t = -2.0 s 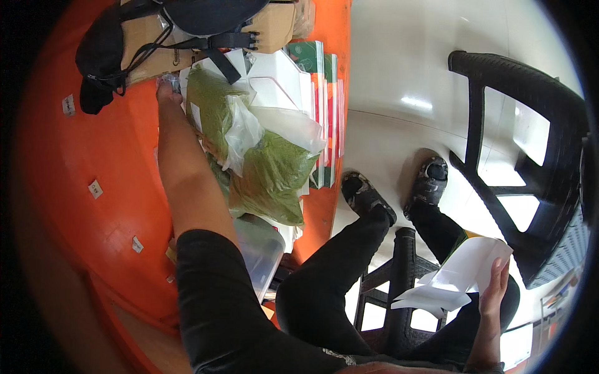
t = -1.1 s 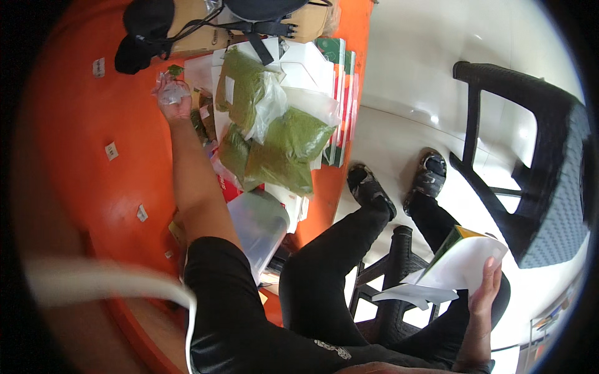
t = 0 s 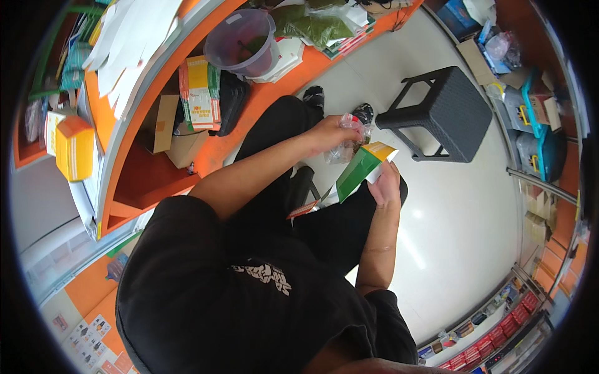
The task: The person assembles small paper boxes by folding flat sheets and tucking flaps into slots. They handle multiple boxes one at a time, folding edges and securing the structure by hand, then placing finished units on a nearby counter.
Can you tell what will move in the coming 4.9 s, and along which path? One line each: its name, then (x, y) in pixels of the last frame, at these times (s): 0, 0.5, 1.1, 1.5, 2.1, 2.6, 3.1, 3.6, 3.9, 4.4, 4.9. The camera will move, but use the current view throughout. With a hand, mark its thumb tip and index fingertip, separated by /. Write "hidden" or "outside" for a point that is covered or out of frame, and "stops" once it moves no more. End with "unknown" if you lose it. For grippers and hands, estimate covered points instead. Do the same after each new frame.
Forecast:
crumpled clear plastic wrapper: (346, 137) (385, 164) (448, 148) (504, 207) (523, 187) (533, 146) (534, 146) (558, 186) (568, 223) hidden hidden
green, yellow and orange paper box: (360, 173) (386, 197) (440, 187) (495, 252) (538, 240) (541, 180) (538, 168) (555, 214) (534, 269) (483, 295) (494, 309)
left hand: (361, 138)/(362, 134) (405, 177)/(396, 159) (457, 158)/(452, 150) (511, 206)/(504, 201) (527, 186)/(523, 185) (536, 146)/(533, 144) (538, 145)/(537, 141) (560, 189)/(558, 187) (569, 227)/(566, 225) unknown
right hand: (379, 155)/(371, 146) (413, 189)/(408, 174) (458, 174)/(449, 167) (508, 246)/(502, 237) (548, 232)/(541, 229) (553, 177)/(548, 177) (547, 171)/(546, 166) (561, 205)/(559, 200) (539, 278)/(535, 277) (479, 314)/(473, 312) (490, 327)/(485, 324)

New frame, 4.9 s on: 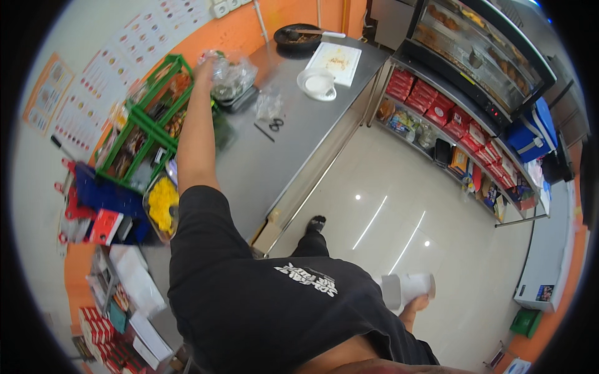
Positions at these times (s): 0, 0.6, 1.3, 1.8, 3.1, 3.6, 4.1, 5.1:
crumpled clear plastic wrapper: (215, 66) (393, 142) (524, 260) (527, 299) hidden (534, 327) (528, 328) hidden
green, yellow and orange paper box: (405, 290) (418, 282) (472, 316) (421, 358) hidden (512, 362) (511, 363) (513, 358)
left hand: (214, 56)/(211, 59) (397, 134)/(398, 137) (523, 263)/(529, 258) (527, 300)/(528, 302) (531, 322)/(530, 319) (535, 326)/(534, 326) (529, 327)/(529, 327) (530, 323)/(532, 320)
right hand: (428, 294)/(424, 296) (439, 289)/(439, 289) (482, 327)/(479, 328) (421, 363)/(416, 365) (495, 369)/(491, 372) (513, 366)/(510, 367) stops

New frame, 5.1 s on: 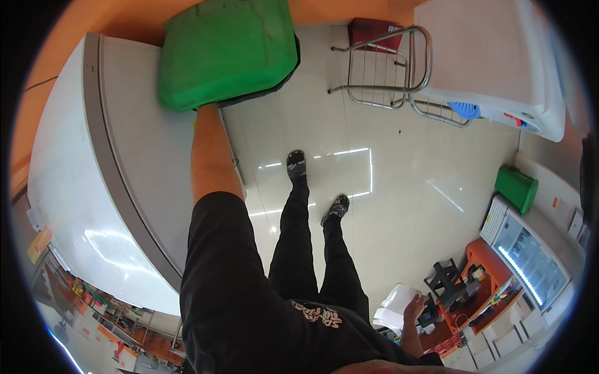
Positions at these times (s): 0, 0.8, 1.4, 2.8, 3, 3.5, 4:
green, yellow and orange paper box: (396, 308) (418, 294) (414, 328) (456, 330) (466, 331) (482, 322) (481, 313)
green trash bin lid: (227, 53) outside hidden hidden hidden hidden hidden
left hand: (223, 72)/(206, 67) outside outside (487, 364)/(490, 365) (492, 356)/(494, 357) (482, 325)/(482, 323) (481, 315)/(480, 314)
right hand: (417, 292)/(418, 293) (436, 300)/(440, 296) (422, 336)/(421, 333) (455, 338)/(454, 336) (466, 337)/(465, 336) (480, 326)/(479, 325) (480, 322)/(481, 320)

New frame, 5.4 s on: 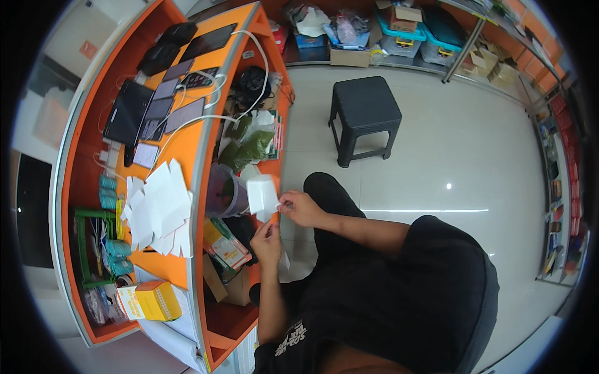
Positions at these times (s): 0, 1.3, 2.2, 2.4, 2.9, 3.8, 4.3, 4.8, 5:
green, yellow and orange paper box: (265, 201) (294, 214) (262, 259) (262, 266) (273, 288) (255, 283) (245, 274) (262, 258) (262, 255)
left hand: (277, 222)/(273, 218) (274, 214)/(274, 208) (264, 246)/(264, 241) (259, 253)/(260, 250) (276, 269)/(271, 263) (269, 259)/(257, 252) (264, 258)/(260, 253) (256, 260)/(253, 252) (248, 258)/(247, 251)
right hand: (280, 207)/(282, 205) (312, 200)/(293, 184) (289, 252)/(276, 233) (280, 247)/(274, 239) (279, 265)/(277, 262) (277, 260)/(270, 256) (270, 266)/(265, 260) (273, 253)/(269, 247) (270, 252)/(266, 245)

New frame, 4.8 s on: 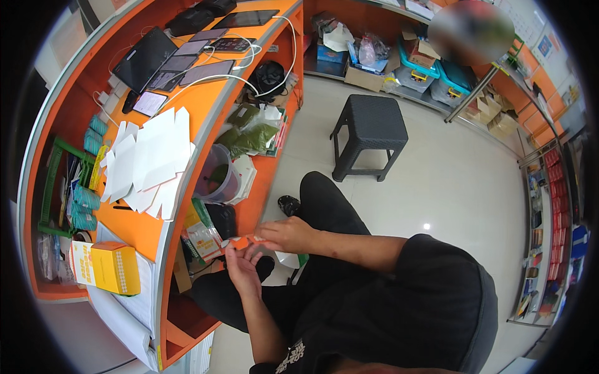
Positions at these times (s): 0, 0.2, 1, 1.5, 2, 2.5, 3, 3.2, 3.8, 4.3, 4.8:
green, yellow and orange paper box: (251, 246) (251, 242) (245, 264) (246, 266) (282, 230) (256, 255) (255, 227) (261, 228) (263, 257) (248, 234) (282, 259)
left hand: (243, 247)/(240, 238) (234, 243)/(233, 236) (239, 252)/(234, 245) (238, 251)/(232, 243) (286, 291)/(276, 269) (229, 263)/(231, 266) (241, 260)/(241, 255) (242, 260)/(244, 254) (246, 270)/(247, 268) (229, 256)/(227, 247) (233, 245)/(244, 240)
right hand: (265, 242)/(261, 234) (263, 239)/(260, 231) (249, 252)/(245, 247) (249, 253)/(243, 248) (248, 227)/(248, 223) (256, 265)/(252, 259) (253, 259)/(252, 255) (254, 260)/(254, 256) (256, 270)/(255, 262) (243, 253)/(238, 251) (255, 222)/(259, 228)

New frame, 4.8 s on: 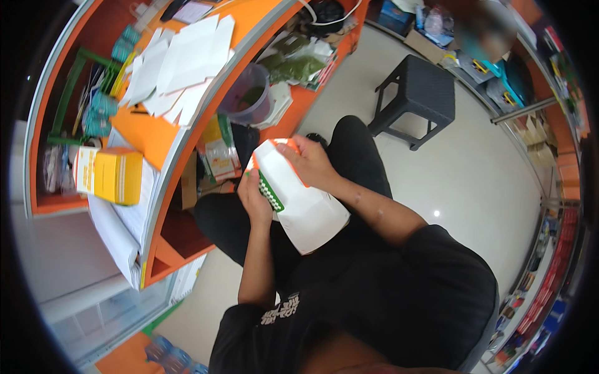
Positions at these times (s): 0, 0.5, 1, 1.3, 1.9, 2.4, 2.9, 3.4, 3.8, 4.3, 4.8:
green, yellow and orange paper box: (298, 194) (290, 190) (217, 190) (121, 206) (113, 161) (133, 160) (137, 152) (116, 168) (96, 186) stops
flat printed paper box sheet: (195, 54) (195, 54) (195, 54) (195, 54) (195, 54) (195, 54) (195, 54) (182, 70) (182, 73) (154, 76) (125, 38)
left hand: (250, 167)/(263, 164) (240, 162)/(257, 175) (128, 206)/(166, 163) (50, 182)/(82, 146) (80, 150)/(81, 148) (103, 149)/(97, 137) (116, 161)/(110, 147) (84, 162)/(79, 153) (130, 156)/(126, 144) (247, 192)/(246, 180) (138, 128)/(124, 121)
right hand: (280, 148)/(283, 156) (289, 137)/(275, 148) (249, 200)/(223, 169) (156, 237)/(120, 185) (107, 188)/(100, 142) (113, 184)/(105, 148) (123, 86)/(129, 69) (155, 86)/(159, 75) (155, 91)/(163, 79) (149, 67)/(153, 65) (133, 11)/(134, 8)

